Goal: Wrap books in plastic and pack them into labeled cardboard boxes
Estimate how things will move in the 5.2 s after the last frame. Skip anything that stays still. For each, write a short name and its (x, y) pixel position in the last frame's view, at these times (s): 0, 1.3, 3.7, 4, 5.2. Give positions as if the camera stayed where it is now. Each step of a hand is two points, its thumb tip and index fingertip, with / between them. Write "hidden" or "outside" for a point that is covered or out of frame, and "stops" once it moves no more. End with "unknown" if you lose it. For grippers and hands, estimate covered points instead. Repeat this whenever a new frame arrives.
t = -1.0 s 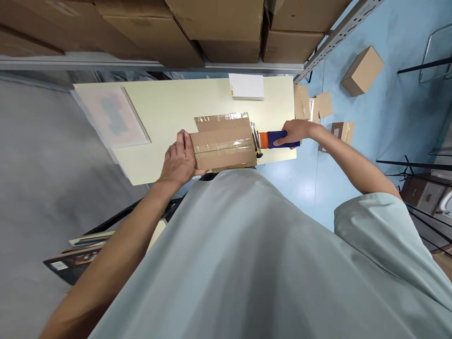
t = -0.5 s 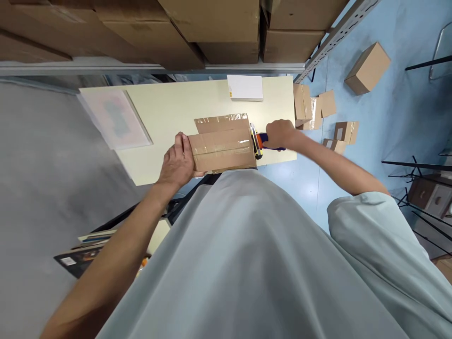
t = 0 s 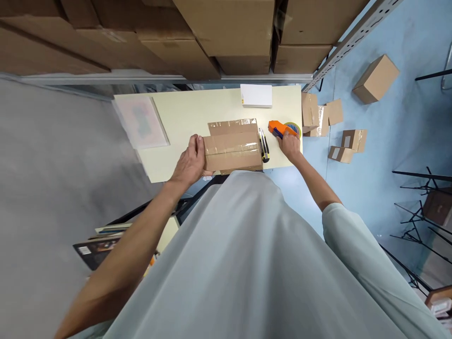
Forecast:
long cardboard box: (232, 151) (199, 160) (176, 155) (186, 149) (180, 146)
orange and blue tape dispenser: (284, 131) (276, 138) stops
left hand: (221, 168)/(203, 137) (197, 149)/(191, 137) (156, 152)/(172, 150) (155, 150)/(150, 141) (186, 159)/(168, 130)

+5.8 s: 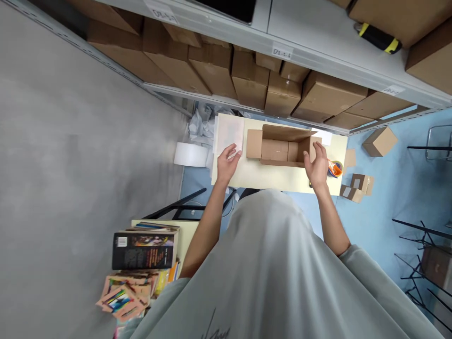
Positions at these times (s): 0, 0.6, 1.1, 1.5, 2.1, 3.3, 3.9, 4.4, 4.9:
plastic-wrapped book: (230, 135) (229, 133) (226, 132) (235, 137) (305, 164) (296, 155) (288, 145) (277, 150) (284, 150)
left hand: (241, 151)/(235, 146) (221, 141)/(216, 136) (221, 143)/(220, 140) (213, 132)/(226, 140) (288, 159)/(283, 162) (288, 164)/(280, 159) (263, 167)/(269, 165) (264, 166)/(269, 166) (262, 162)/(255, 153)
right hand: (306, 151)/(310, 141) (230, 143)/(236, 138) (227, 140)/(231, 139) (241, 142)/(248, 141) (315, 172)/(309, 160) (308, 163)/(304, 154) (301, 144)/(294, 139) (286, 150)/(282, 145) (314, 142)/(309, 136)

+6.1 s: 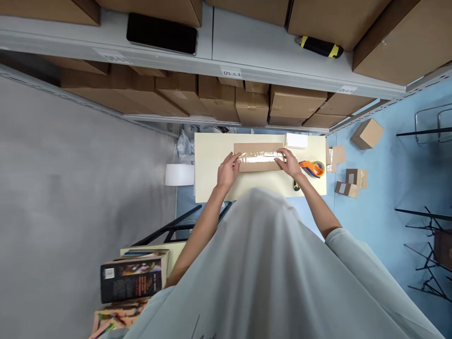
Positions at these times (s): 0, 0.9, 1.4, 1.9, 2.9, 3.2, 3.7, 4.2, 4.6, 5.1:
long cardboard box: (258, 157) (260, 170) stops
orange and blue tape dispenser: (312, 169) (312, 169) (311, 168) (300, 166) (266, 178) (268, 178) (268, 178) (265, 175) (262, 177) (274, 176)
left hand: (239, 161)/(241, 154) (243, 169)/(241, 165) (245, 170)/(242, 166) (244, 173)/(244, 165) (252, 171)/(256, 173) (254, 173)/(260, 172) (258, 175)/(258, 170) (249, 172)/(247, 165) (248, 173)/(245, 164) (234, 172)/(231, 164)
right hand: (276, 159)/(275, 153) (281, 169)/(278, 166) (308, 173)/(310, 172) (297, 174)/(300, 174) (270, 185)/(279, 182) (271, 186)/(279, 182) (273, 186)/(279, 182) (267, 182)/(276, 182) (266, 183)/(277, 183) (276, 183)/(292, 181)

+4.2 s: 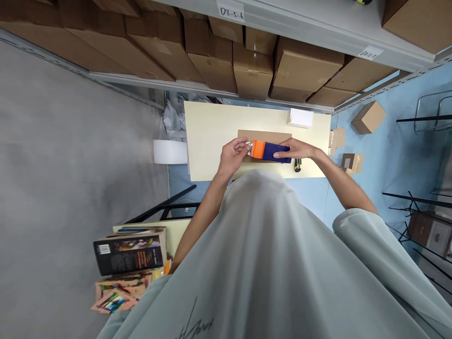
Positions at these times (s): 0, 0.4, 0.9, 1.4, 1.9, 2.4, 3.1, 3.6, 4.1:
long cardboard box: (263, 140) (263, 140) (263, 140) (263, 140) (263, 140) (264, 148) (272, 148) stops
orange and blue tape dispenser: (270, 151) (270, 151) (283, 152) (274, 145) (272, 145) (274, 147) (298, 149) (319, 147) (316, 146)
left hand: (251, 148)/(248, 140) (251, 148)/(246, 139) (234, 147)/(230, 138) (233, 143)/(227, 137) (240, 144)/(236, 139) (261, 159)/(244, 131) (271, 163)/(255, 133) stops
right hand: (273, 158)/(281, 160) (273, 159)/(283, 160) (284, 159)/(299, 159) (270, 152)/(288, 152) (267, 151)/(284, 150) (269, 153)/(284, 151) (293, 154)/(304, 155) (317, 151)/(323, 155) (313, 150)/(321, 152)

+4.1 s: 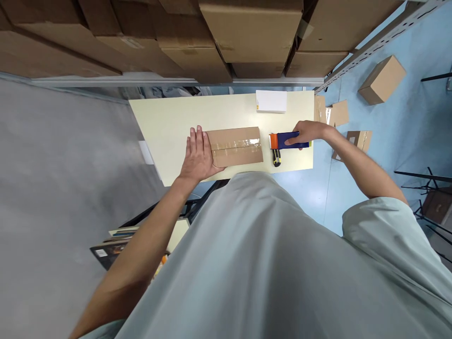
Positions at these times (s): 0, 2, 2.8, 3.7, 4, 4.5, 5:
long cardboard box: (233, 147) (223, 150) (223, 150) (225, 149) (219, 145) (225, 154) (220, 147)
orange and blue tape dispenser: (288, 140) (297, 136) stops
left hand: (232, 165)/(208, 131) (226, 149)/(200, 130) (221, 143)/(189, 127) (201, 153)/(200, 139) (201, 164)/(195, 154) (217, 175)/(209, 156) (211, 170)/(207, 153)
right hand: (281, 148)/(295, 148) (241, 143)/(262, 128) (223, 141)/(247, 120) (253, 148)/(260, 136) (249, 162)/(255, 152) (246, 172)/(255, 159) (245, 165)/(252, 149)

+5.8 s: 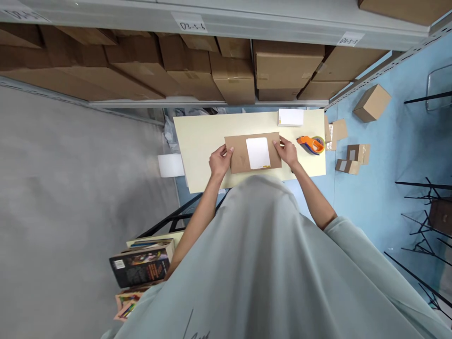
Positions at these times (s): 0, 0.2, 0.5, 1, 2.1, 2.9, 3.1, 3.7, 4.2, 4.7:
white label sheet: hidden hidden hidden hidden (284, 117) (309, 117) (308, 117) (326, 123) (268, 146) (246, 152)
left hand: (232, 148)/(230, 145) (232, 148)/(228, 145) (255, 136)/(247, 122) (281, 128)/(281, 113) (279, 113)/(280, 109) (293, 124)/(298, 115) (294, 124)/(299, 115) (304, 119)/(301, 118) (260, 146)/(253, 147) (230, 167)/(231, 167)
right hand: (272, 140)/(273, 137) (270, 143)/(271, 141) (289, 131)/(290, 128) (285, 128)/(284, 116) (285, 124)/(285, 117) (321, 109)/(317, 117) (317, 115)/(314, 121) (334, 123)/(328, 127) (283, 156)/(278, 154) (261, 152)/(262, 150)

